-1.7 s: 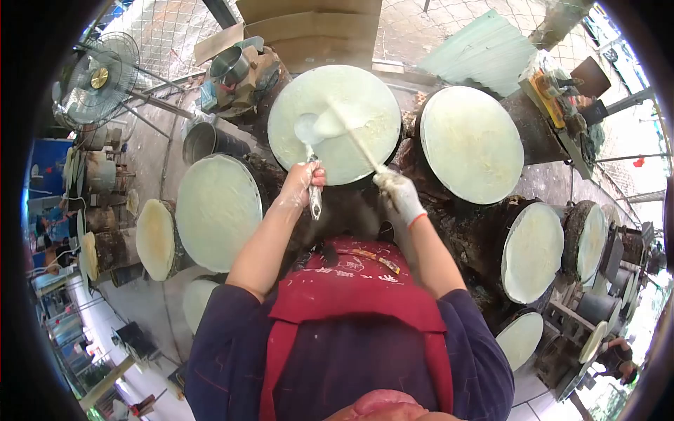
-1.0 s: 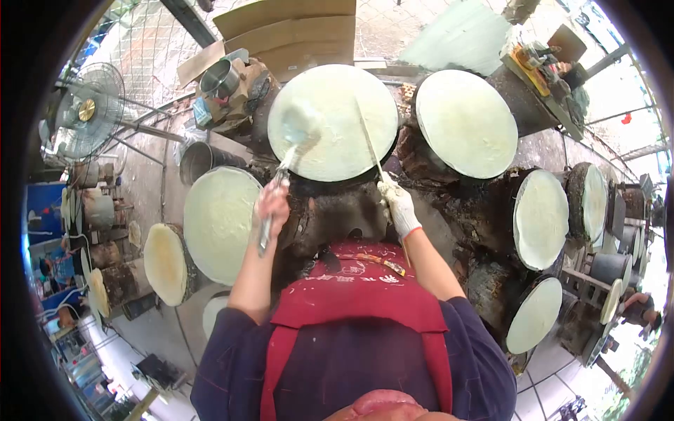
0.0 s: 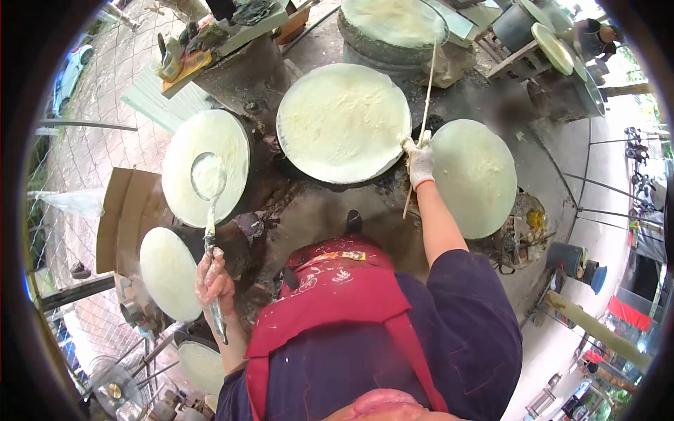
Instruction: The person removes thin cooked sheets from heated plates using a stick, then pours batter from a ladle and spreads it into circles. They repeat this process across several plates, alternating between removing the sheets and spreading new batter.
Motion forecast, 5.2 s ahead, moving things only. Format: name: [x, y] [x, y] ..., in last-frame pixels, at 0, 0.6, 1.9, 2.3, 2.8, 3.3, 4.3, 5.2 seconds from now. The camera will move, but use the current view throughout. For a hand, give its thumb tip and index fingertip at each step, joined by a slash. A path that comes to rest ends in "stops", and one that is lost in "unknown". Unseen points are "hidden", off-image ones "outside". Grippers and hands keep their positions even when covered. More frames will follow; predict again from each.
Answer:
metal ladle: [210, 234] [188, 209] [240, 277] [270, 375] outside [376, 410] outside [354, 263]
long flat wooden spreading stick: [423, 128] [390, 75] [342, 19] [304, 59] [332, 395] [349, 398] [357, 419] [435, 202]
thin round pale cooked sheet: [343, 123] [340, 123] [393, 11] [388, 15] stops
left hand: [203, 259]/[215, 253] [181, 227]/[193, 223] [245, 304]/[252, 291] [284, 385]/[287, 375] outside [380, 409]/[384, 407] outside [350, 272]/[367, 277]
right hand: [406, 136]/[415, 138] [394, 104]/[399, 89] [373, 25]/[366, 15] [334, 81]/[330, 61] [356, 389]/[344, 385] [367, 398]/[356, 394] [381, 409]/[365, 407] [448, 240]/[447, 223]

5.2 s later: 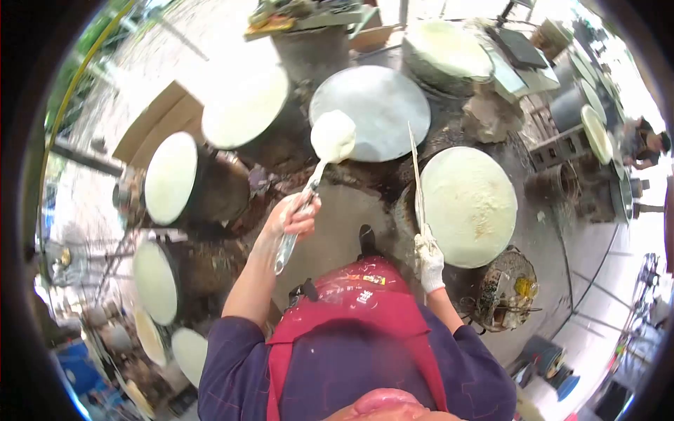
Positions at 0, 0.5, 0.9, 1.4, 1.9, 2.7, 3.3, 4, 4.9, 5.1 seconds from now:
metal ladle: [312, 184] [391, 103] [335, 55] [288, 82] [279, 98] [275, 111] [301, 99] [275, 108] [257, 127] [264, 129]
long flat wooden spreading stick: [420, 200] [419, 136] [398, 117] [408, 123] [384, 104] [376, 105] [405, 101] [331, 126] [366, 151] [395, 154]
left hand: [305, 191]/[318, 205] [395, 110]/[391, 118] [329, 76]/[328, 76] [287, 96]/[285, 101] [283, 108]/[282, 113] [279, 124]/[278, 129] [297, 113]/[291, 115] [264, 128]/[264, 127] [256, 145]/[257, 151] [265, 152]/[264, 157]
right hand: [420, 241]/[426, 227] [417, 159]/[426, 157] [392, 139]/[399, 137] [402, 139]/[402, 138] [393, 127]/[389, 127] [403, 123]/[398, 123] [421, 117]/[416, 115] [322, 138]/[320, 142] [362, 166]/[364, 178] [393, 171]/[399, 181]

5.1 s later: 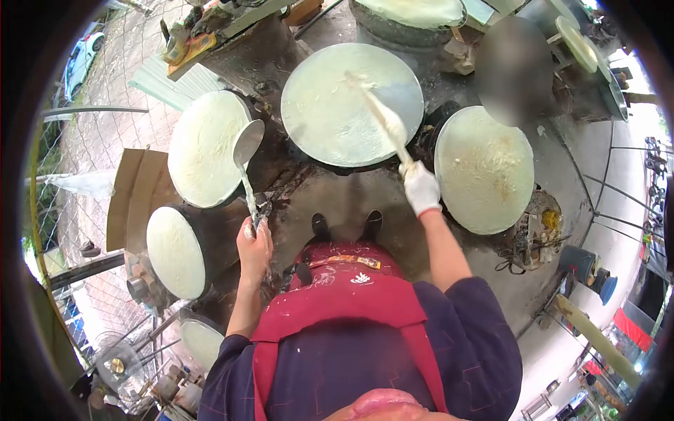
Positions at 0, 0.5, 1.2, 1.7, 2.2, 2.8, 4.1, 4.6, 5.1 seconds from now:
metal ladle: [250, 195] [264, 184] [313, 133] [342, 109] [290, 103] [347, 140] [370, 182] [335, 170] [281, 115]
long flat wooden spreading stick: [398, 145] [407, 102] [429, 145] [374, 166] [384, 171] [511, 216] [519, 121] [535, 136] [564, 47]
thin round cooked sheet with browned patches: [484, 169] [484, 169] [484, 169] [484, 169] [484, 169] [484, 169] [476, 169] [500, 175] [517, 106]
left hand: [265, 220]/[266, 225] [277, 210]/[279, 218] [320, 146]/[319, 156] [348, 114]/[347, 119] [275, 102]/[279, 105] [322, 139]/[346, 152] [346, 206]/[376, 207] [312, 190]/[340, 192] [272, 124]/[284, 135]
right hand: [404, 166]/[412, 174] [419, 126]/[429, 112] [430, 156]/[425, 155] [375, 180]/[374, 172] [375, 175]/[375, 167] [497, 233]/[505, 228] [528, 135]/[523, 123] [555, 168]/[555, 153] [556, 54]/[548, 47]

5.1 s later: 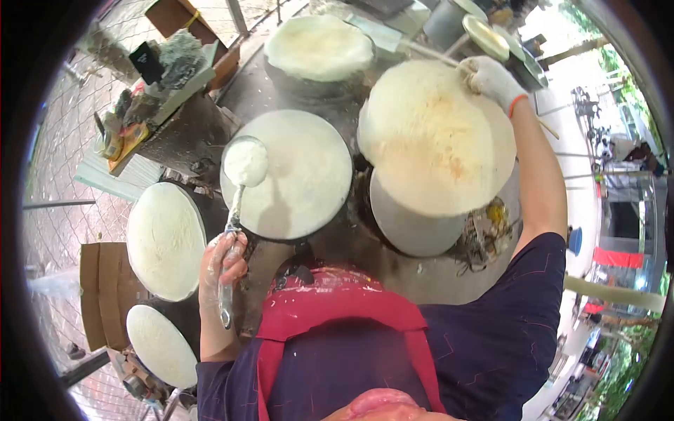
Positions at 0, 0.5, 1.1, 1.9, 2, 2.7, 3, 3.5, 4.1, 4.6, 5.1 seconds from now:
metal ladle: [233, 223] [198, 195] [224, 188] [446, 196] [439, 186] [381, 216] [373, 217] [389, 253] [370, 249] [390, 253] [394, 281]
long flat wooden spreading stick: [474, 74] [297, 41] [302, 57] [469, 225] [464, 227] [442, 217] [442, 209] [460, 206] [454, 207] [457, 222] [425, 248]
thin round cooked sheet with browned patches: [437, 139] [311, 19] [311, 40] [360, 60] [360, 60] [360, 60] [360, 60] [360, 60] [360, 60] [360, 60] hidden
left hand: [228, 234]/[241, 241] [194, 211]/[206, 219] [229, 203]/[241, 211] [451, 209]/[441, 208] [439, 205]/[430, 199] [383, 238]/[383, 242] [377, 244]/[378, 244] [398, 269]/[400, 273] [379, 263]/[376, 267] [391, 279]/[385, 279] [400, 311]/[397, 309]
right hand: [467, 84]/[458, 78] [322, 40]/[318, 34] [320, 74]/[323, 55] [467, 247]/[472, 239] [465, 250]/[468, 245] [449, 236]/[448, 227] [449, 232]/[444, 224] [472, 220]/[465, 212] [470, 218]/[462, 213] [473, 227]/[465, 225] [427, 260]/[422, 261]

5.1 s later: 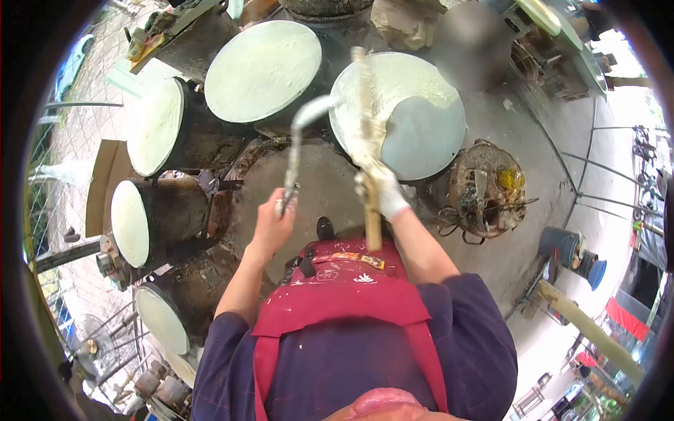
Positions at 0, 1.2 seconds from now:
metal ladle: [294, 158] [283, 224]
long flat wooden spreading stick: [369, 149] [445, 171]
left hand: [294, 202]/[293, 199] [300, 247]/[300, 253]
right hand: [368, 165]/[363, 166] [443, 179]/[440, 189]

